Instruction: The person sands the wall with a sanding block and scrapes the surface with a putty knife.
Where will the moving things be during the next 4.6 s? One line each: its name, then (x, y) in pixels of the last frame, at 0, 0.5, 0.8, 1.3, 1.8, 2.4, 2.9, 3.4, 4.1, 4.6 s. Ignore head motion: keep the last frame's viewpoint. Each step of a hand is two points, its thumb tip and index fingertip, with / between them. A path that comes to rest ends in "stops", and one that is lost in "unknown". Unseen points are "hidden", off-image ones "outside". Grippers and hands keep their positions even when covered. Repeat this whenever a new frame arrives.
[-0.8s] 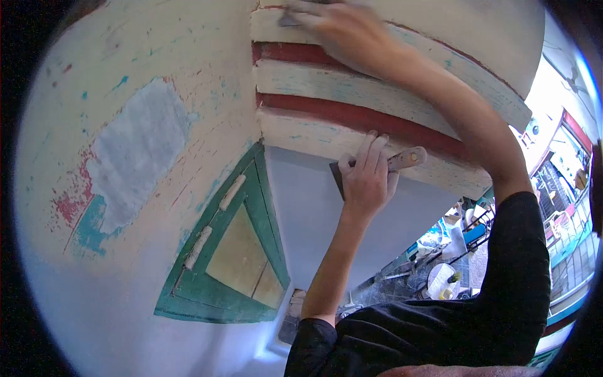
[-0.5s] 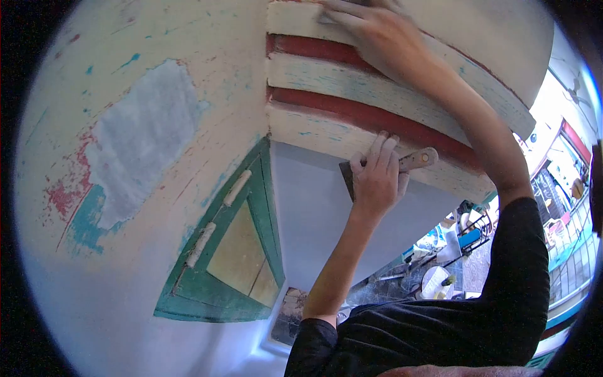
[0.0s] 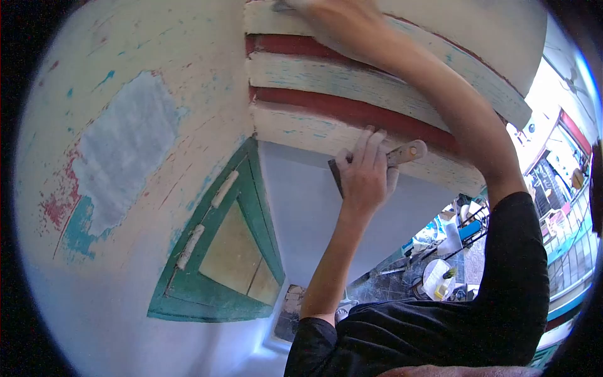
dark gray sanding block: (287, 5) (271, 12) (359, 26) (423, 61) (274, 19) (308, 33) (483, 72) (390, 29) (517, 172) (488, 185)
left hand: (393, 164)/(384, 151) (390, 165)/(383, 148) (389, 164)/(383, 147) (389, 164)/(384, 145) (389, 164)/(379, 149) (389, 162)/(378, 146) (387, 162)/(381, 147) (387, 157)/(382, 142) (387, 153)/(381, 143) (392, 153)/(383, 140)
right hand: (311, 7)/outside (282, 41)/(280, 37) (370, 55)/(354, 43) (430, 84)/(415, 67) (285, 48)/(270, 39) (320, 60)/(315, 53) (471, 92)/(466, 73) (392, 54)/(382, 43) (505, 177)/(511, 165) (488, 188)/(488, 181)

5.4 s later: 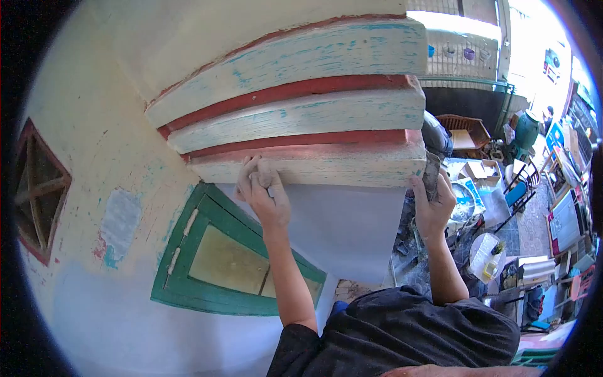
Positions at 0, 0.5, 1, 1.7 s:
putty knife with wooden handle: (262, 179) (248, 205) (341, 229) (410, 172)
left hand: (272, 172)/(259, 158) (264, 198)/(259, 188) (368, 222)/(351, 217) (438, 183)/(438, 176)

